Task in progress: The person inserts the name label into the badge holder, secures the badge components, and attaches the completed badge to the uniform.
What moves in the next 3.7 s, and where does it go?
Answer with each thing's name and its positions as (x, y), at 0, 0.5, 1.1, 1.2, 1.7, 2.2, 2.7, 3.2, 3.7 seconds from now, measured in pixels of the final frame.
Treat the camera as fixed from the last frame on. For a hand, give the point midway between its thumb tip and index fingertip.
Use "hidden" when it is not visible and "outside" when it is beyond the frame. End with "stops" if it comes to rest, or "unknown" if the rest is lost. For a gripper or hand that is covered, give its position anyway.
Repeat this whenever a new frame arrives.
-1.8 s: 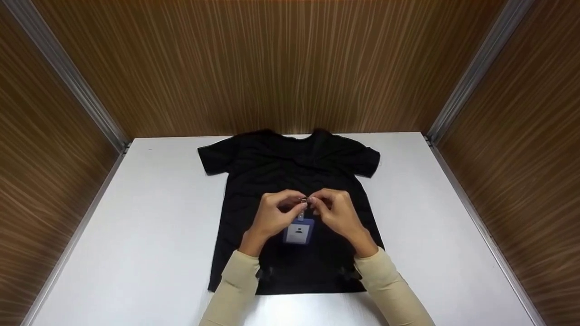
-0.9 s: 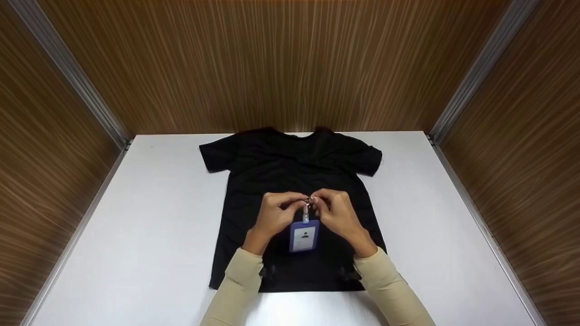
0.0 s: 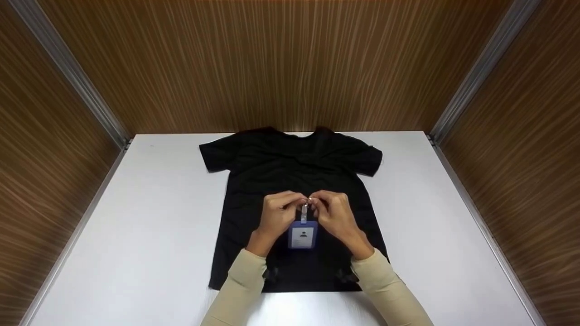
blue ID badge holder with clip: (303, 235) (304, 234) (302, 236) (302, 236) (301, 234) (303, 230) (303, 226) (291, 208) (292, 199)
left hand: (311, 197) (310, 196) (308, 196) (309, 196) (308, 194) (310, 192) (305, 189) (297, 169) (300, 159)
right hand: (316, 198) (316, 198) (314, 198) (315, 198) (314, 198) (315, 196) (316, 191) (331, 161) (320, 154)

